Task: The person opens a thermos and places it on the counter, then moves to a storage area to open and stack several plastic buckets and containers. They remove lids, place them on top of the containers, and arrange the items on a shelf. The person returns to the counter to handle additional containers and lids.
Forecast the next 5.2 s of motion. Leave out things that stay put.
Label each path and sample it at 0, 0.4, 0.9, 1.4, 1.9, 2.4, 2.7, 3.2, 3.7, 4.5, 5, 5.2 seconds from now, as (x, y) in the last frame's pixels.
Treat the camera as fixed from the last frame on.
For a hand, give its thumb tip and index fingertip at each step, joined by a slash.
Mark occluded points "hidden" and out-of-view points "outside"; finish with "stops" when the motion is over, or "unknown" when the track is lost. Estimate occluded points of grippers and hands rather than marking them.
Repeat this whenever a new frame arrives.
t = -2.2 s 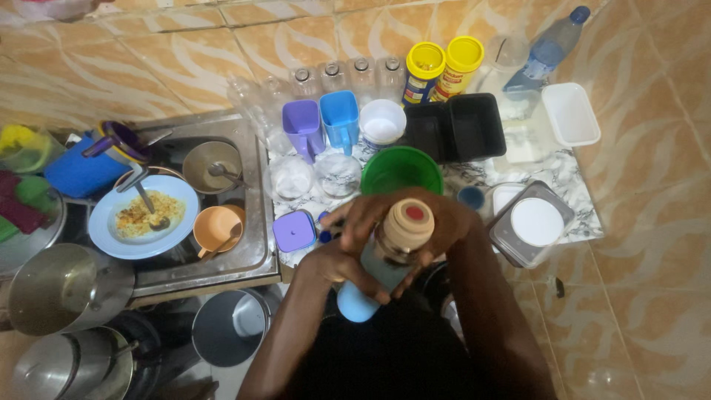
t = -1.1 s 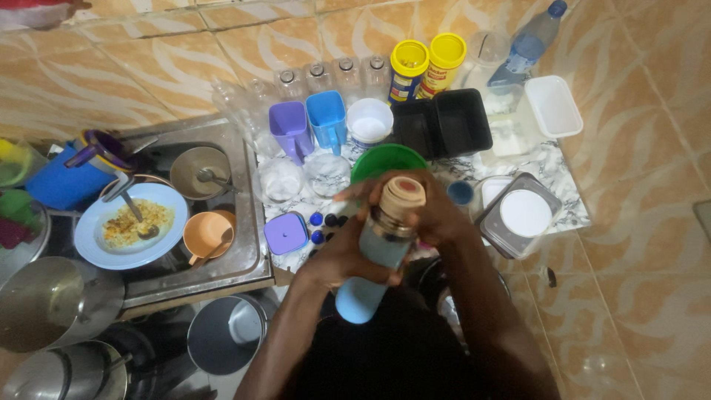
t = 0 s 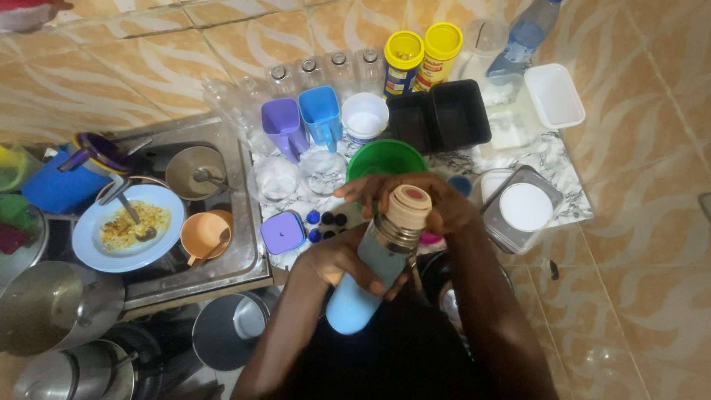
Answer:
light blue thermos: (371, 272) (372, 226) (369, 236) (371, 273) (379, 260) (400, 219) (417, 201) (443, 197) (448, 193) (410, 198) (360, 210) (362, 210)
beige thermos stopper with red button: (408, 207) (400, 168) (386, 158) (404, 183) (426, 162) (465, 151) (490, 164) (478, 180) (458, 186) stops
left hand: (373, 289)/(407, 258) (401, 242)/(382, 187) (400, 240)/(392, 195) (347, 279)/(420, 261) (378, 281)/(420, 244) (429, 240)/(420, 177) (448, 217)/(433, 178) (471, 207)/(457, 175) (476, 204)/(461, 168) (441, 213)/(423, 167) (378, 239)/(353, 177) (373, 238)/(356, 180)
right hand: (438, 225)/(383, 217) (429, 176)/(381, 143) (399, 155)/(370, 150) (447, 165)/(370, 200) (474, 152)/(390, 159) (512, 141)/(457, 138) (517, 156)/(492, 148) (472, 189)/(492, 162) (455, 193)/(470, 173) (434, 213)/(439, 171) (355, 233)/(362, 186) (361, 232)/(370, 195)

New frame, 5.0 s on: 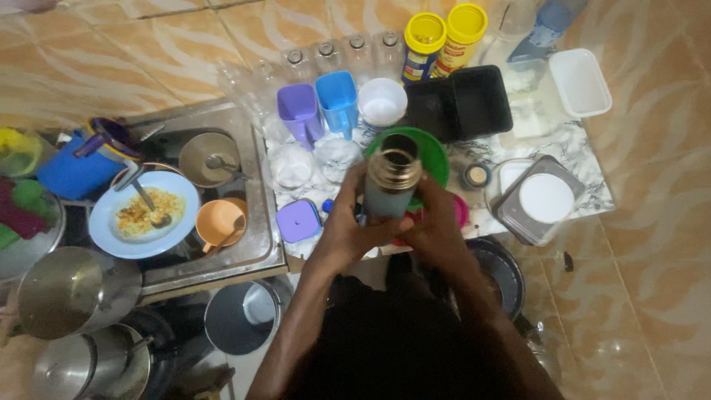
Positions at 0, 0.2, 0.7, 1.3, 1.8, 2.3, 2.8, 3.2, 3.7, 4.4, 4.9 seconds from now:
light blue thermos: (389, 198) (392, 198) (498, 181) (652, 42) (629, 6) (598, 7) (585, 13) (580, 21) stops
left hand: (408, 227)/(382, 164) (404, 227)/(387, 166) (503, 208)/(512, 142) (649, 68)/(652, 3) (629, 30)/outside (592, 35)/(585, 7) (573, 47)/(573, 20) (533, 80)/(530, 56) (512, 116)/(515, 104) (375, 162)/(397, 141) (431, 213)/(439, 183)
right hand: (383, 222)/(390, 174) (388, 221)/(398, 183) (488, 196)/(526, 164) (655, 41)/outside outside (590, 6)/outside (584, 14)/(612, 5) (625, 44)/(622, 49) (561, 141)/(569, 135) (394, 221)/(392, 154) (497, 234)/(519, 212)

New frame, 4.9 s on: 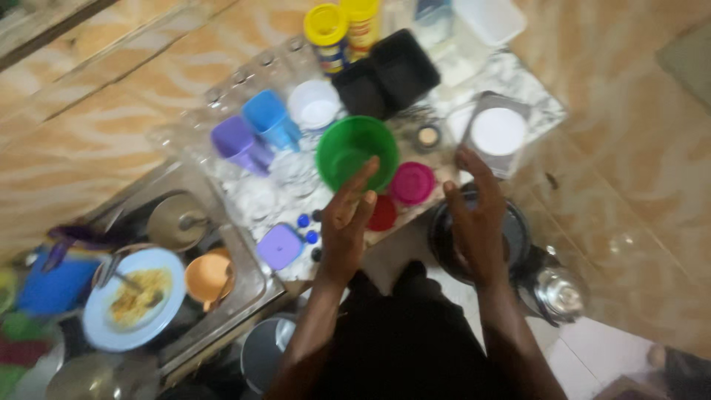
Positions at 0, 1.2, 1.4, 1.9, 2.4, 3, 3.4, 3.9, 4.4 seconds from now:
left hand: (373, 193)/(373, 161) (545, 213)/(558, 167) (518, 201)/(525, 151) (430, 316)/(394, 285) outside outside outside (447, 372)/(400, 355) (559, 319)/(554, 265)
right hand: (449, 186)/(462, 157) (617, 265)/(669, 245) (601, 242)/(649, 216) (584, 287)/(621, 251) outside outside outside (606, 307)/(640, 261) (682, 355)/outside

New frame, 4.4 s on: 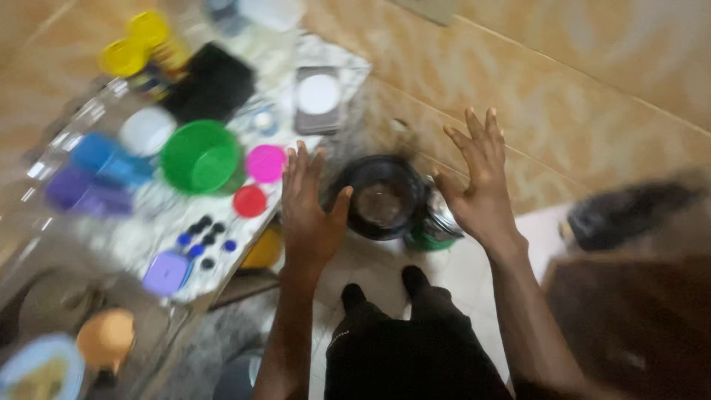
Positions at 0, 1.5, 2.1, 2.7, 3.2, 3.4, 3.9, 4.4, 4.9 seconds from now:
left hand: (347, 189)/(320, 149) outside outside outside outside outside outside outside outside
right hand: (434, 174)/(447, 132) outside outside outside outside outside outside outside outside

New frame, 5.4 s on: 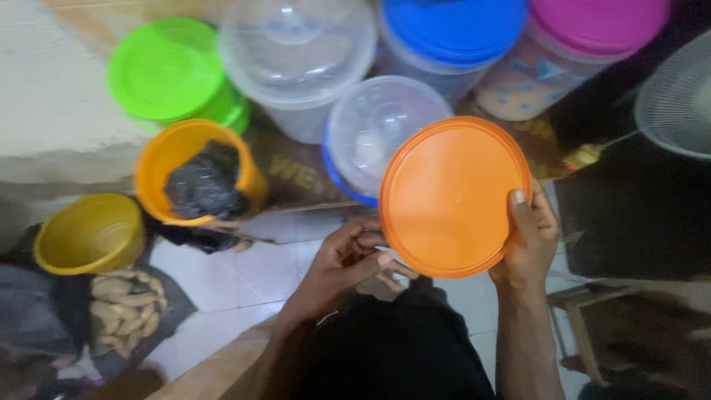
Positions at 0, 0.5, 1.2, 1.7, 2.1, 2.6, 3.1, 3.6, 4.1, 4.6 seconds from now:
orange bucket lid: (455, 198) (540, 174) (497, 157) (487, 160) (506, 155) (495, 161) (494, 163) (485, 161) stops
blue phone: (456, 170) (456, 170) (468, 185) (509, 168) (498, 132) (486, 101) (473, 95) stops
left hand: (387, 257)/(395, 223) (507, 202)/(507, 173) (475, 200)/(482, 192) (505, 181)/(518, 174) (516, 155)/(506, 123) (501, 149)/(493, 125) (507, 134)/(499, 112) (522, 164)/(509, 130) (481, 196)/(471, 171) (404, 182)/(368, 126)
right hand: (515, 191)/(510, 168) (603, 179)/(596, 168) (541, 173)/(536, 171) (539, 165)/(529, 193) (523, 147)/(512, 156) (492, 123)/(480, 126) (482, 105)/(479, 117) (512, 144)/(503, 140) (508, 144)/(504, 164) (392, 132)/(433, 88)

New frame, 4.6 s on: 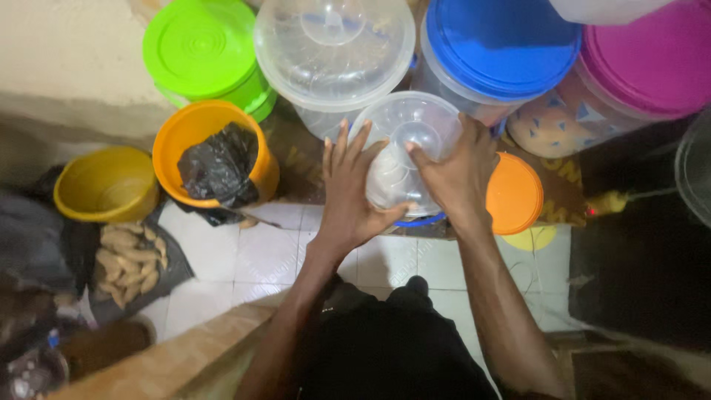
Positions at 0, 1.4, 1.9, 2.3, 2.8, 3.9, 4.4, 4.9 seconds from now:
orange bucket lid: (503, 193) (503, 193) (503, 193) (503, 193) (505, 194) (529, 195) (509, 189) (506, 187)
small clear bucket lid: (407, 153) (412, 149) (555, 184) (571, 222) (567, 221) (525, 209) (512, 193) (509, 190)
left hand: (412, 206)/(385, 143) (337, 158)/(347, 121) (405, 193)/(397, 179) (509, 228)/(509, 226) (498, 211)/(493, 242) (510, 220)/(515, 236) (497, 218)/(486, 228) (502, 251)/(493, 241)
right hand: (411, 150)/(461, 113) (414, 151)/(455, 105) (564, 192)/(545, 149) (584, 221)/(545, 199) (636, 237)/(597, 221) (594, 218)/(564, 214) (554, 204)/(554, 203) (574, 211)/(573, 205)

